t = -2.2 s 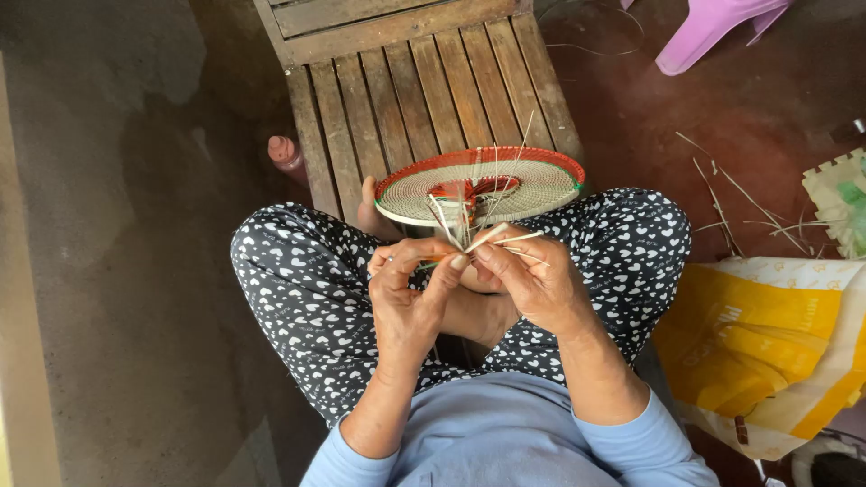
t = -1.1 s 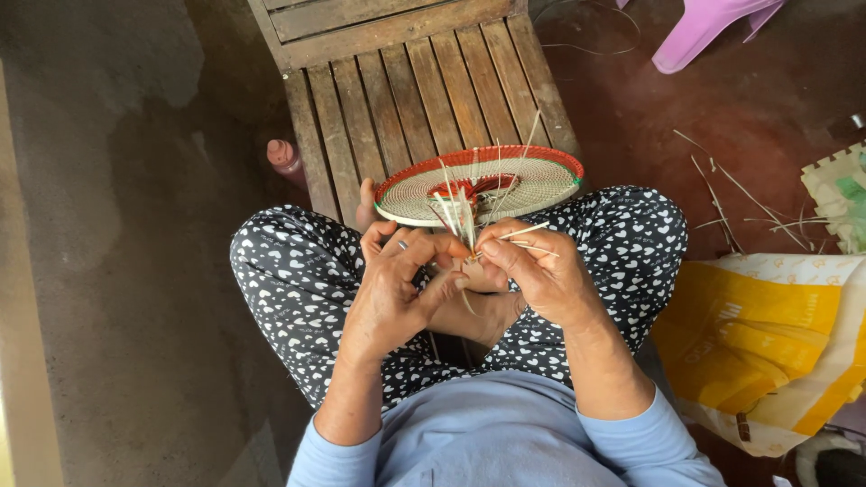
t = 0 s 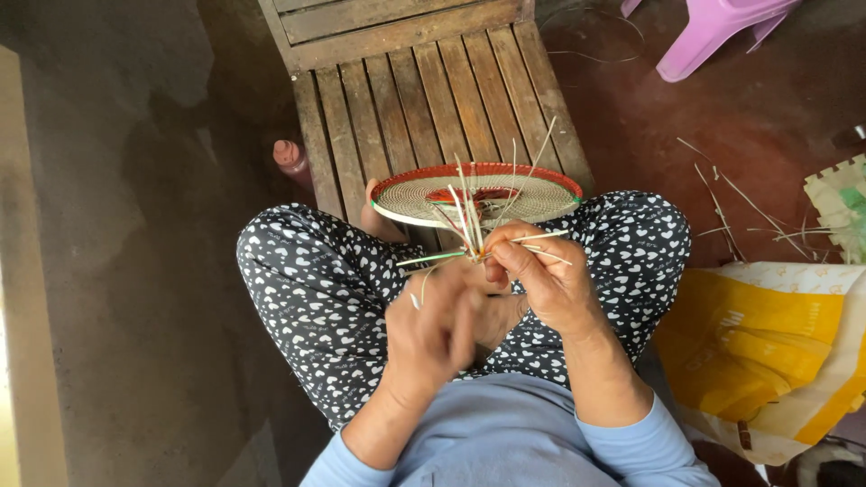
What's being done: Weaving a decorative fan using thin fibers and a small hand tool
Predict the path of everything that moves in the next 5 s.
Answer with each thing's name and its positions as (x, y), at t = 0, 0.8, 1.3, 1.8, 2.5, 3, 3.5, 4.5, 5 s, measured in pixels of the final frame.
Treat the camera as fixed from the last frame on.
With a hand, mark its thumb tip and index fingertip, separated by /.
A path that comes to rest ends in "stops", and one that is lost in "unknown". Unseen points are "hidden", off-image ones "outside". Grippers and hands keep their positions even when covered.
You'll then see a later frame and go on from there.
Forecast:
round woven fan with red rim: (476, 196) (476, 197) (476, 195) (478, 194) (480, 191) (487, 188) (490, 184) (500, 176) (511, 183)
left hand: (482, 295)/(478, 266) (460, 255)/(450, 237) (457, 258)/(455, 254) (461, 257)/(456, 251) (469, 258)/(469, 256) (489, 253)/(488, 241) (487, 237)/(485, 232) (465, 224)/(466, 234) (474, 230)/(479, 247)
right hand: (497, 247)/(483, 257) (487, 250)/(471, 258) (484, 247)/(468, 257) (488, 254)/(471, 252) (483, 254)/(476, 246) (503, 238)/(489, 239) (501, 233)/(489, 236) (498, 232)/(484, 232) (498, 240)/(493, 239)

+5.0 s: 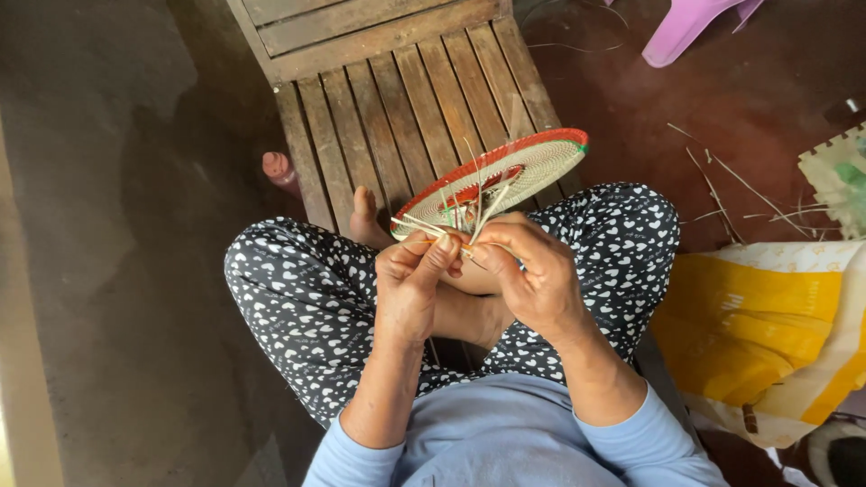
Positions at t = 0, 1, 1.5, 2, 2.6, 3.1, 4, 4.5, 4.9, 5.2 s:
round woven fan with red rim: (487, 185) (484, 200) (487, 198) (505, 207) (491, 212) (480, 213) (469, 220) (459, 197) (398, 156) (417, 148)
left hand: (454, 235)/(461, 251) (482, 265)/(476, 259) (483, 255)/(480, 245) (451, 291)/(451, 288) (461, 325)/(455, 322) (458, 332)/(473, 322) (471, 326)/(490, 330) (378, 245)/(384, 254) (334, 80)/(328, 83) (387, 92)/(382, 95)
right hand: (476, 244)/(471, 243) (501, 238)/(494, 242) (492, 243)/(488, 248) (462, 330)/(454, 323) (519, 310)/(506, 285) (475, 297)/(468, 296) (474, 311)/(474, 316) (581, 138)/(569, 133) (489, 220)/(489, 220) (484, 218)/(478, 218)

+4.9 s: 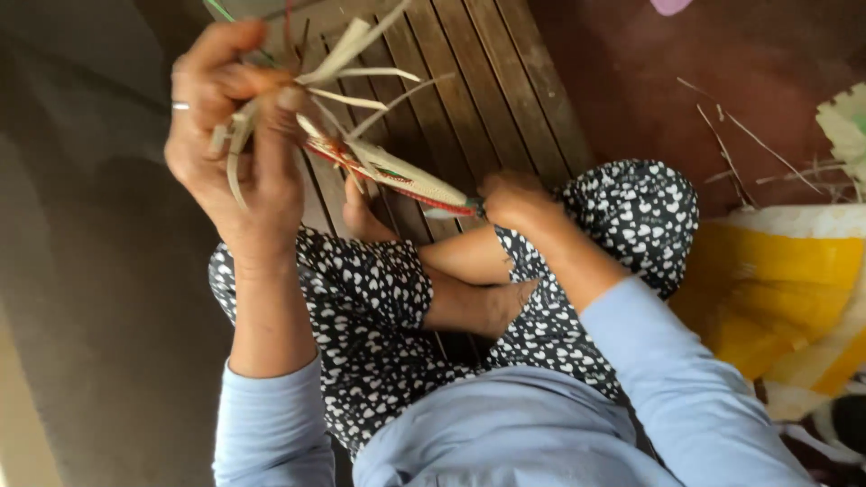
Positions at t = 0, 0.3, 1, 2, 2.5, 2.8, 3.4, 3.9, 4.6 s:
round woven fan with red rim: (379, 168) (401, 152) (392, 157) (383, 198) (406, 192) (446, 173) (420, 171) (428, 178) (392, 209)
small knife with dark handle: (463, 208) (461, 217) (606, 111) (531, 213) (562, 261) (581, 264) outside (630, 196) (541, 184)
left hand: (292, 82)/(286, 86) (360, 87)/(356, 92) (382, 77)/(395, 83) (419, 211)/(409, 230) (477, 248)/(459, 245) (503, 227)/(486, 234) (434, 160)/(435, 178) (423, 171)/(432, 180) (369, 132)/(383, 145)
right hand: (488, 206)/(487, 205) (482, 202)/(475, 201) (608, 90)/(599, 71) (500, 255)/(511, 210) (552, 271)/(555, 284) (569, 282)/(569, 284) outside (633, 212)/(622, 213) (547, 198)/(528, 192)

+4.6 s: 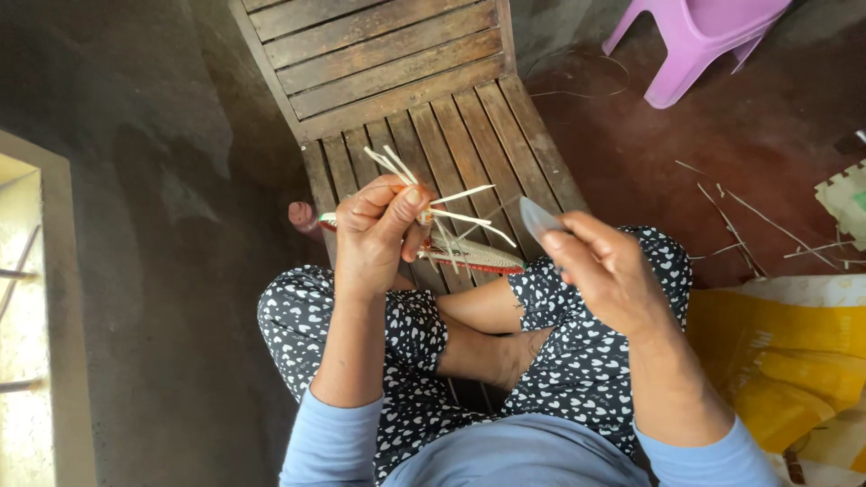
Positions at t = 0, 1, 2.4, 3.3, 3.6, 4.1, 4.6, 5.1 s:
round woven fan with red rim: (430, 246) (444, 248) (441, 241) (467, 242) (464, 244) (471, 246) (473, 243) (433, 231)
small knife with dark handle: (549, 230) (525, 236) outside (603, 235) (558, 235) (559, 236) (555, 252) (692, 244)
left hand: (417, 188)/(427, 198) (452, 202)/(455, 221) (381, 194)/(382, 190) (464, 189)/(469, 209) (464, 192)/(469, 212) (469, 198)/(476, 213) (466, 200)/(472, 214) (398, 180)/(395, 180)
right hand: (554, 241)/(539, 237) (512, 243)/(523, 260) outside (580, 277)/(597, 249) (556, 248)/(562, 258) (557, 244)/(572, 265) (549, 272)/(551, 276) (776, 308)/(702, 278)

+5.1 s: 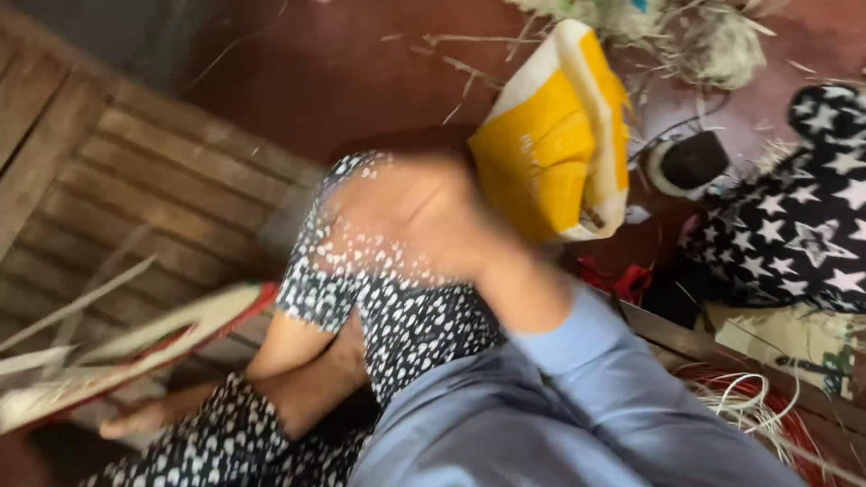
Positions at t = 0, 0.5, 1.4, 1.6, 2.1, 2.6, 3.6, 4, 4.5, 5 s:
round woven fan with red rim: (135, 352) (11, 375) (103, 332) (110, 331) (130, 315) (182, 288) (130, 310) (132, 313) (151, 305) (133, 294)
small knife with dark handle: (295, 219) (562, 170) (272, 295) (264, 310) (330, 308) (592, 125) (292, 321) (316, 313) (353, 351) (600, 156)
left hand: (7, 358)/(4, 360) (45, 355)/(69, 364) (234, 368)/(245, 359) (237, 378)/(250, 366) (258, 393)/(268, 372) (264, 366)/(271, 347) (251, 378)/(258, 367) (253, 387)/(265, 370) (274, 374)/(282, 358) (255, 351)/(258, 347)
right hand: (396, 227)/(350, 227) (549, 132)/(557, 158) (277, 367)/(287, 296) (267, 310)/(304, 307) (340, 318)/(329, 324) (580, 111)/(583, 118) (289, 334)/(332, 330) (327, 329)/(336, 333) (364, 351)/(363, 358) (568, 162)/(602, 160)

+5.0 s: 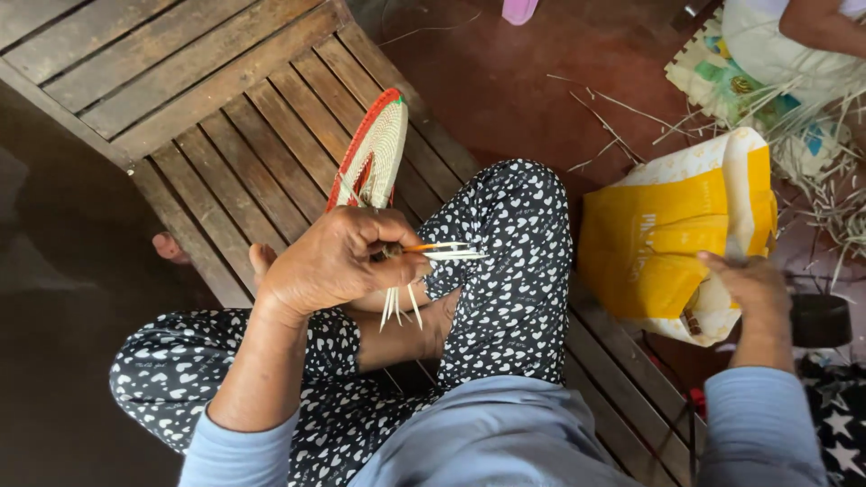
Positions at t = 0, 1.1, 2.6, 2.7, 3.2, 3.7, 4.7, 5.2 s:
round woven fan with red rim: (365, 179) (350, 189) (344, 174) (344, 176) (341, 179) (341, 180) (250, 214) (254, 229)
small knife with dark handle: (737, 257) (458, 259) (477, 219) (459, 233) (439, 239) (443, 250) (663, 236) (505, 260)
left hand: (423, 267)/(424, 266) (391, 289)/(403, 280) (387, 269)/(394, 259) (390, 269)/(397, 258) (393, 274)/(399, 262) (390, 274)/(398, 262) (212, 219)/(214, 232) (228, 290)/(231, 293)
right hand: (702, 249)/(735, 262) (463, 273)/(475, 285) (480, 238)/(478, 234) (450, 262)/(457, 247) (432, 254)/(451, 269) (452, 265)/(455, 276) (698, 189)/(695, 198) (498, 242)/(482, 228)

